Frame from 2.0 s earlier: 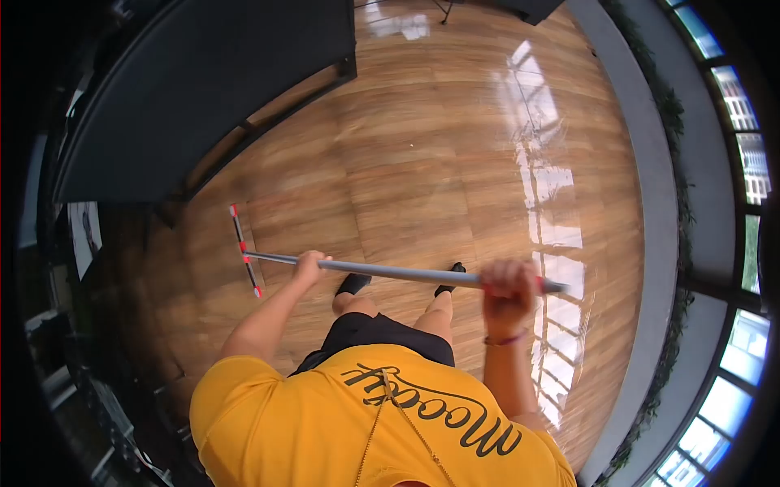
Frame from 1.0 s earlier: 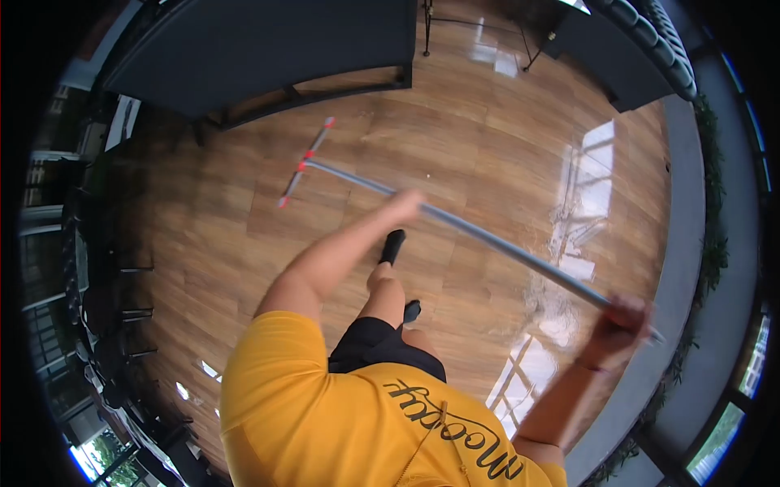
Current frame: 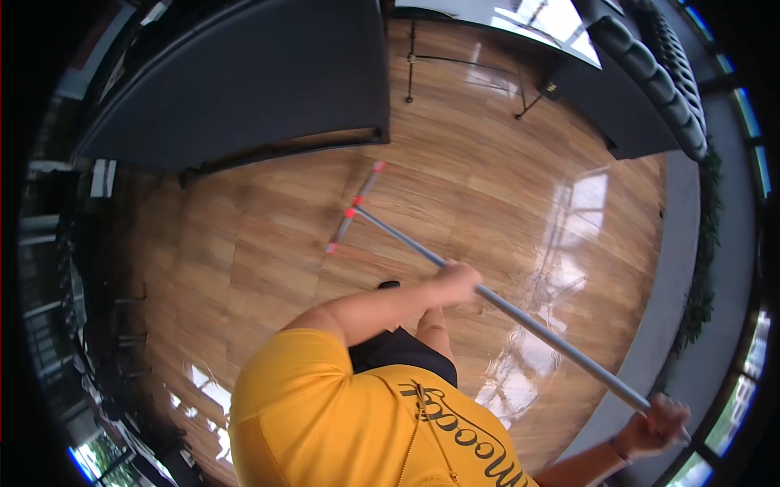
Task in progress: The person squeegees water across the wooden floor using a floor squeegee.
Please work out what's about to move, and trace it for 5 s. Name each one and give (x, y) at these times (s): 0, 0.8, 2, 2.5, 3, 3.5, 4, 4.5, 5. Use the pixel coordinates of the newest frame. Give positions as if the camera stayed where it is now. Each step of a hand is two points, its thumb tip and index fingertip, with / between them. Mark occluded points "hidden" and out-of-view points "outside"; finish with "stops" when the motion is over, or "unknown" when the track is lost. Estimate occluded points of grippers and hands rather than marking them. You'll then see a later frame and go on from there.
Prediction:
gray and red floor squeegee: (497, 301) (552, 272) (433, 250) (640, 287) (598, 190) (670, 239) (590, 286) (311, 416) (459, 372)
left hand: (470, 294)/(470, 291) (530, 273)/(530, 269) (426, 251)/(422, 248) (612, 283)/(612, 279) (564, 189)/(560, 186) (646, 248)/(642, 245) (561, 277)/(558, 273) (315, 395)/(321, 395) (443, 349)/(444, 351)
right hand: (683, 416)/(667, 428) (727, 364)/(711, 372) (579, 293)/(570, 303) (734, 395)/(722, 409) (691, 278)/(683, 287) unknown

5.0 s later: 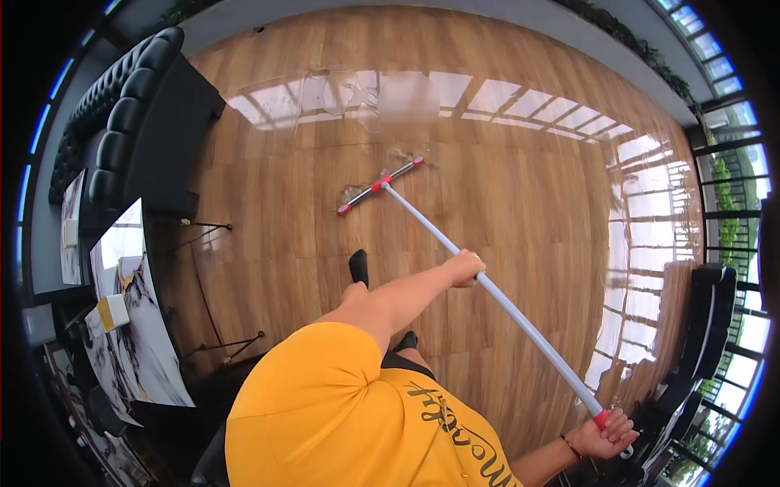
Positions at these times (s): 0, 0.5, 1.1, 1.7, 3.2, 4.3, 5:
gray and red floor squeegee: (492, 289) (387, 120) (362, 122) (519, 259) (600, 276) (523, 71) (586, 114)
left hand: (475, 280)/(476, 279) (384, 129)/(381, 129) (367, 146)/(363, 142) (499, 264)/(504, 262) (570, 266)/(572, 266) (482, 77)/(482, 76) (542, 117)/(537, 116)
right hand: (638, 433)/(615, 442) (510, 179)/(495, 195) (497, 165)/(487, 192) (713, 435)/(688, 445) (664, 362)/(653, 367) (614, 105)/(606, 112) (672, 153)/(668, 159)

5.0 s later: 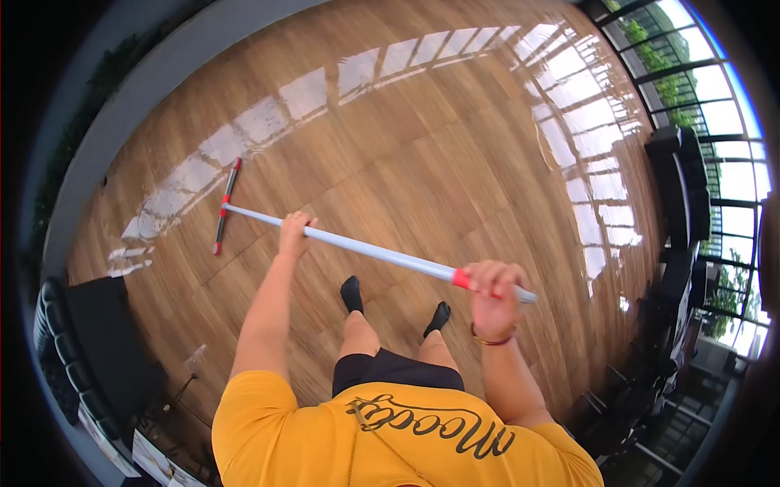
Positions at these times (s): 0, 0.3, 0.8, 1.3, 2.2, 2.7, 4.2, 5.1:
gray and red floor squeegee: (341, 241) (468, 284) (623, 350) (584, 250) (591, 205) (641, 277) (657, 303) (683, 260)
left hand: (319, 221)/(312, 226) (409, 255)/(398, 260) (607, 348)/(607, 343) (538, 235)/(535, 235) (543, 198)/(544, 199) (620, 274)/(616, 272) (632, 292)/(629, 292) (664, 257)/(663, 257)
right hand: (519, 282)/(508, 295) (605, 326)/(593, 331) (696, 403)/(687, 406) (664, 288)/(656, 293) (676, 243)/(669, 249) (699, 319)/(692, 320) (703, 337)/(698, 337) (723, 292)/(719, 292)

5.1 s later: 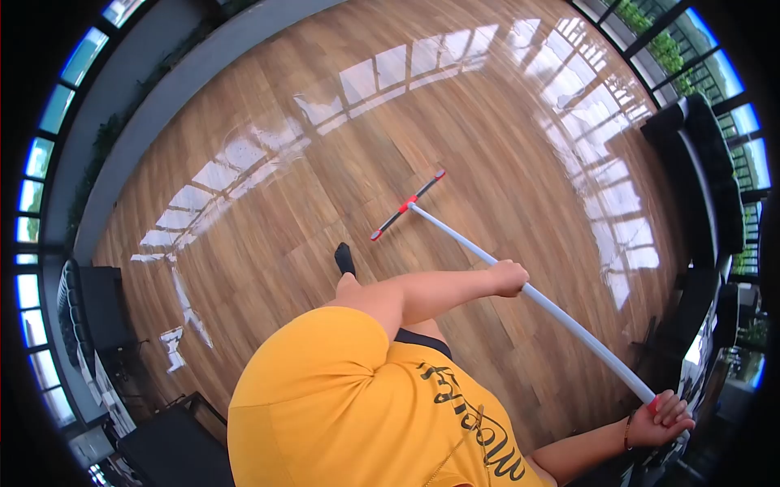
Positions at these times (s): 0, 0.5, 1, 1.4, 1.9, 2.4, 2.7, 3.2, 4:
gray and red floor squeegee: (539, 298) (414, 152) (281, 104) (423, 72) (384, 19) outside (292, 26) (214, 31) (164, 62)
left hand: (516, 287)/(515, 287) (416, 170)/(417, 171) (297, 123)/(295, 125) (434, 105)/(438, 104) (386, 48)/(383, 50) (401, 27)/(399, 26) (308, 45)/(306, 47) (237, 42)/(235, 44) (182, 72)/(182, 76)
right hand: (691, 422)/(673, 421) (611, 156)/(585, 176) (333, 57)/(331, 73) outside outside outside outside outside (161, 16)/(167, 18)

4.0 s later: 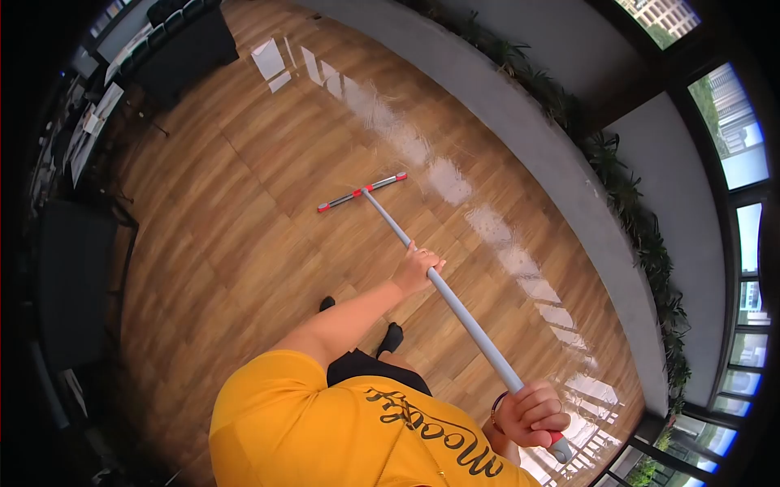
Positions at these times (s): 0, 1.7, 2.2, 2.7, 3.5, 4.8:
gray and red floor squeegee: (445, 291) (381, 372) (392, 124) (427, 153) (404, 145) (547, 368)
left hand: (441, 265)/(431, 271) (396, 364)/(393, 357) (397, 131)/(391, 131) (434, 176)/(422, 173) (399, 149)/(396, 146) (530, 361)/(530, 360)
right hand: (540, 448)/(535, 425) outside (412, 144)/(410, 158) (555, 207)/(521, 207) (435, 208)/(428, 213) outside

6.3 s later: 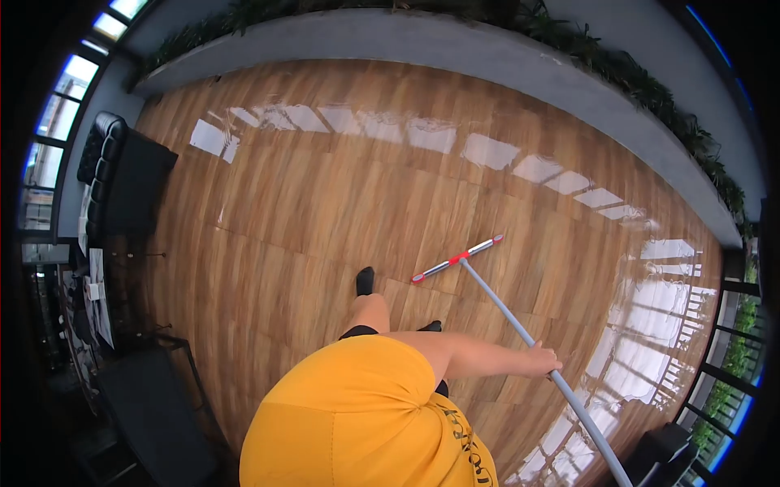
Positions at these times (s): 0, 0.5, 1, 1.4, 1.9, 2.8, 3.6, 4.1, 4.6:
gray and red floor squeegee: hidden (470, 224) (249, 93) (209, 106) (223, 133) (239, 397) (109, 244) (99, 233) (97, 193)

